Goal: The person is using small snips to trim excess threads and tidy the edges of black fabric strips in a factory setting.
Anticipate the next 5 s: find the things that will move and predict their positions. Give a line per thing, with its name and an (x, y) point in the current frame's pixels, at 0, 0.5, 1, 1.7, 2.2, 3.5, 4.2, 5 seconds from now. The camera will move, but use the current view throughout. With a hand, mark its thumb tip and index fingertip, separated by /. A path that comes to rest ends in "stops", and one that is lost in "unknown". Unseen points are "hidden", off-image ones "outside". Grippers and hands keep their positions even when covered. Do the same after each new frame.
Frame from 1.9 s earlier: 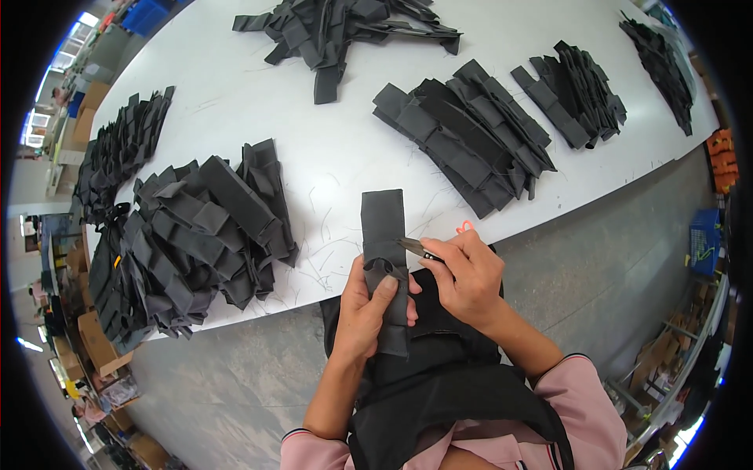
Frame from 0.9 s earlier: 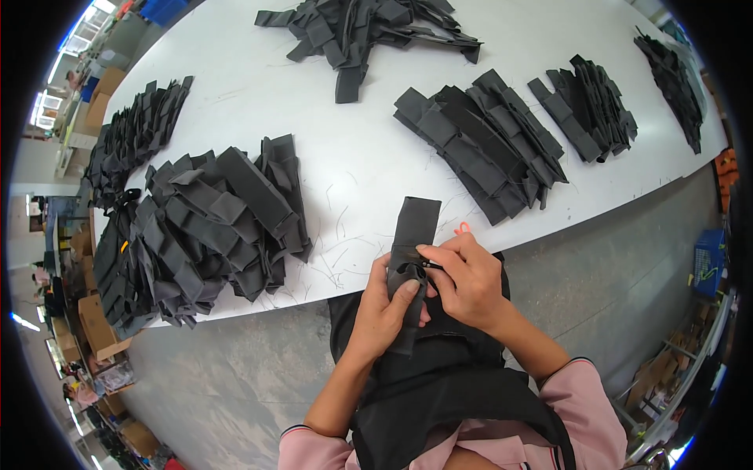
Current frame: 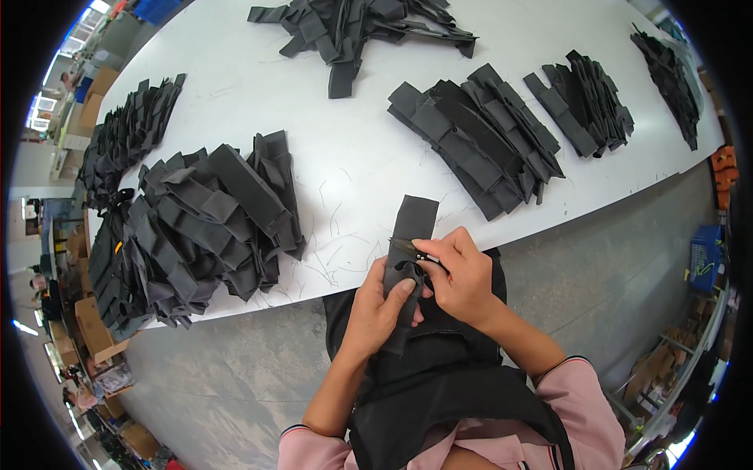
black fabric strip with loops: (406, 270) (404, 271) (387, 253) (383, 252) (382, 252) (394, 280) (396, 285) (381, 260)
black thread snips with orange cord: (421, 254) (427, 253) (432, 275) (421, 273) (418, 272) (415, 284) (414, 293) (424, 277)
left hand: (411, 278)/(409, 262) (409, 280)/(408, 265) (376, 253)/(388, 242) (376, 253)/(380, 238) (374, 252)/(380, 240) (401, 297)/(404, 271) (407, 304)/(409, 282) (378, 264)/(384, 248)
right hand: (424, 265)/(419, 241) (429, 258)/(422, 242) (439, 283)/(436, 266) (430, 282)/(427, 266) (423, 280)/(421, 262) (423, 288)/(415, 274) (426, 297)/(413, 283) (430, 285)/(424, 267)

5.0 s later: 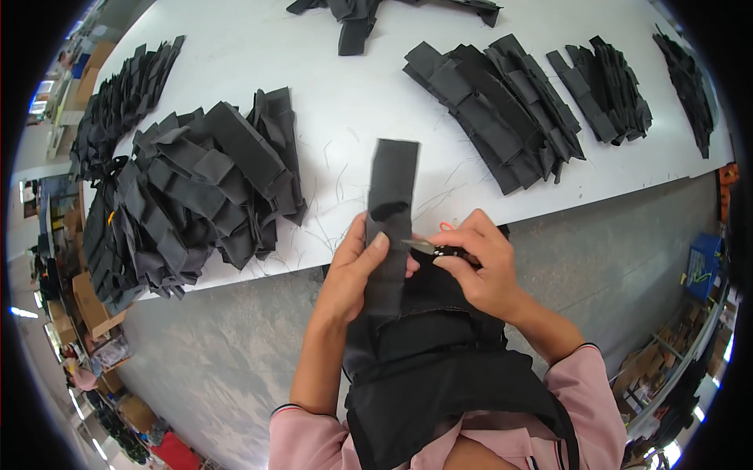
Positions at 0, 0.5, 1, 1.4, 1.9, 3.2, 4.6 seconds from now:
black fabric strip with loops: (389, 228) (369, 204) (369, 204) (378, 202) (381, 205) (374, 213) (389, 222)
black thread snips with orange cord: (435, 249) (435, 285) (437, 282) (412, 284) (416, 287) (434, 268) (435, 274)
left hand: (386, 232)/(392, 214) (365, 196)/(370, 185) (364, 194)/(371, 184) (369, 194)/(380, 184) (374, 194)/(385, 188) (363, 193)/(375, 185) (387, 207)/(393, 197)
right hand: (441, 258)/(436, 238) (443, 292)/(435, 273) (442, 289)/(436, 272) (423, 294)/(413, 276) (432, 293)/(416, 280) (433, 275)/(433, 252) (443, 284)/(436, 267)

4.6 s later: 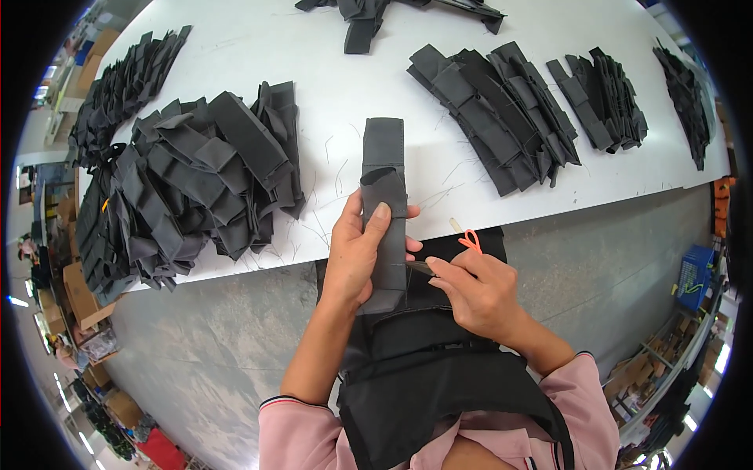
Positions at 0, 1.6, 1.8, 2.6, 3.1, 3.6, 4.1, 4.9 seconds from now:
black fabric strip with loops: (387, 217) (388, 212) (400, 224) (418, 260) (393, 266) (396, 267) (398, 271) hidden
black thread snips with orange cord: (432, 270) (416, 276) (446, 266) (415, 188) (447, 251) (449, 250) (433, 257) (435, 251)
left hand: (387, 202)/(392, 194) (366, 199)/(397, 198) (397, 229)/(404, 202) (442, 283)/(424, 242) (411, 284)/(405, 237) (415, 289)/(410, 246) (418, 291)/(415, 254) unknown
right hand: (439, 282)/(433, 264) (424, 285)/(420, 269) (438, 267)/(435, 235) (402, 199)/(400, 209) (441, 265)/(447, 234) (446, 262)/(445, 244) (439, 267)/(434, 244) (436, 261)/(433, 242)

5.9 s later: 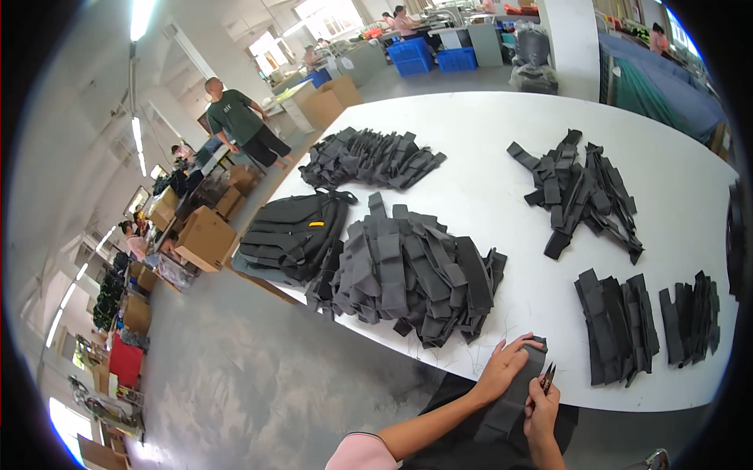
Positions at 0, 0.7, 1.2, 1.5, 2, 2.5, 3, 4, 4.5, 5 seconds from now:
black fabric strip with loops: (518, 390) (517, 357) (528, 391) (542, 354) (516, 369) (520, 373) (518, 369) stops
black thread snips with orange cord: (547, 381) (507, 413) (558, 407) (568, 377) (542, 361) (539, 381) (538, 382) (530, 378) (530, 379) (545, 378)
left hand: (529, 355)/(536, 349) (512, 318)/(527, 318) (507, 313)/(513, 299) (530, 353)/(531, 313) (512, 378)/(515, 371) (521, 367)/(520, 368) (520, 371)/(519, 370) (520, 378)/(515, 376) (519, 379)/(514, 378) (515, 368)/(514, 368)
right hand: (533, 376)/(534, 384) (509, 406)/(512, 387) (539, 391)/(544, 389) (554, 362)/(558, 359) (529, 361)/(529, 365) (536, 388)/(547, 373) (536, 389)/(545, 374) (529, 386)/(538, 369) (528, 384)/(535, 371) (540, 383)/(547, 369)

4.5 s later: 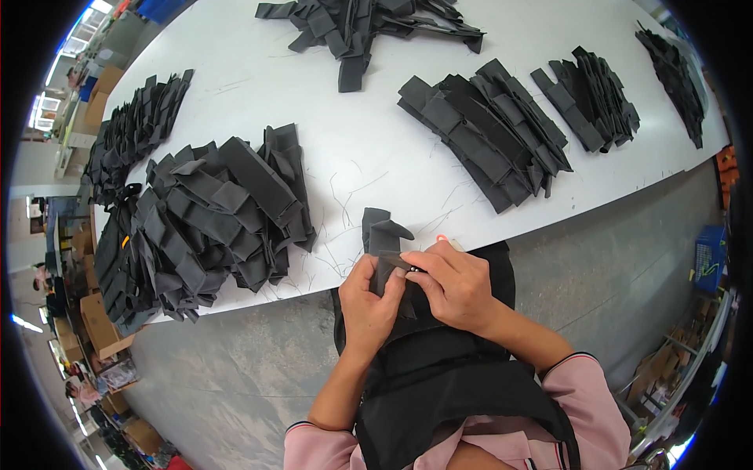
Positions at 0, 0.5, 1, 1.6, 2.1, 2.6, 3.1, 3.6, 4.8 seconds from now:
black fabric strip with loops: (386, 256) (384, 263) (384, 287) (389, 285) (390, 288) (380, 298) (379, 292) (385, 296) (423, 275)
black thread snips with orange cord: (412, 267) (432, 251) (420, 260) (426, 262) (425, 262) (411, 266) (430, 262) (425, 272) (453, 250)
left hand: (399, 269)/(393, 270) (383, 262)/(383, 260) (371, 265)/(383, 257) (371, 264)/(387, 260) (375, 266)/(394, 261) (363, 257)/(384, 270) (361, 254)/(381, 273) (366, 258)/(385, 279) (413, 294)/(418, 284)
right hand: (415, 272)/(411, 255) (431, 260)/(428, 241) (416, 271)/(410, 250) (427, 269)/(422, 249) (426, 272)/(421, 255) (408, 268)/(400, 251) (426, 275)/(431, 252) (424, 284)/(422, 261) (424, 255)/(427, 249)

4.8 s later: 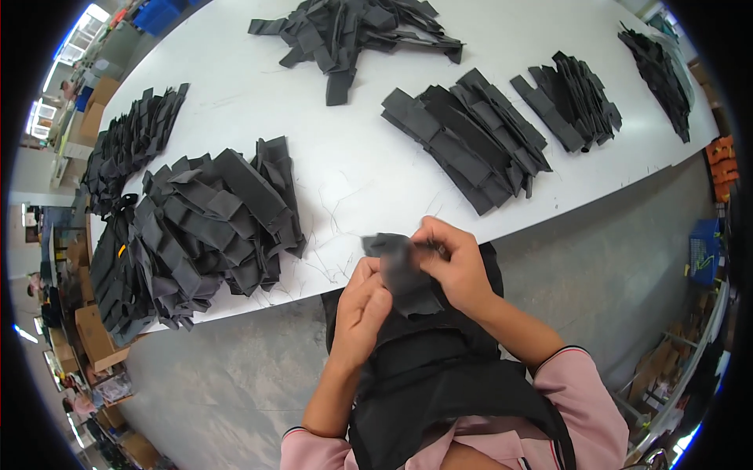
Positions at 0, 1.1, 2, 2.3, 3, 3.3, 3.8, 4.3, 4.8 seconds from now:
black fabric strip with loops: (405, 273) (391, 279) (392, 283) (395, 285) (396, 284) (396, 284) (398, 284) stops
black thread snips with orange cord: (433, 248) (436, 288) (441, 291) (436, 289) (440, 280) (434, 295) (424, 300) stops
left hand: (395, 290)/(401, 282) (374, 257)/(383, 265) (379, 263)/(384, 269) (384, 264)/(388, 272) (384, 263)/(389, 274) (384, 264)/(388, 275) (386, 264)/(393, 271) stops
right hand: (406, 255)/(408, 247) (433, 299)/(431, 277) (440, 297)/(441, 279) (441, 297)/(438, 282) (436, 297)/(429, 281) (440, 303)/(433, 284) (436, 306)/(426, 291) (435, 314)/(434, 296) (431, 314)/(429, 294)

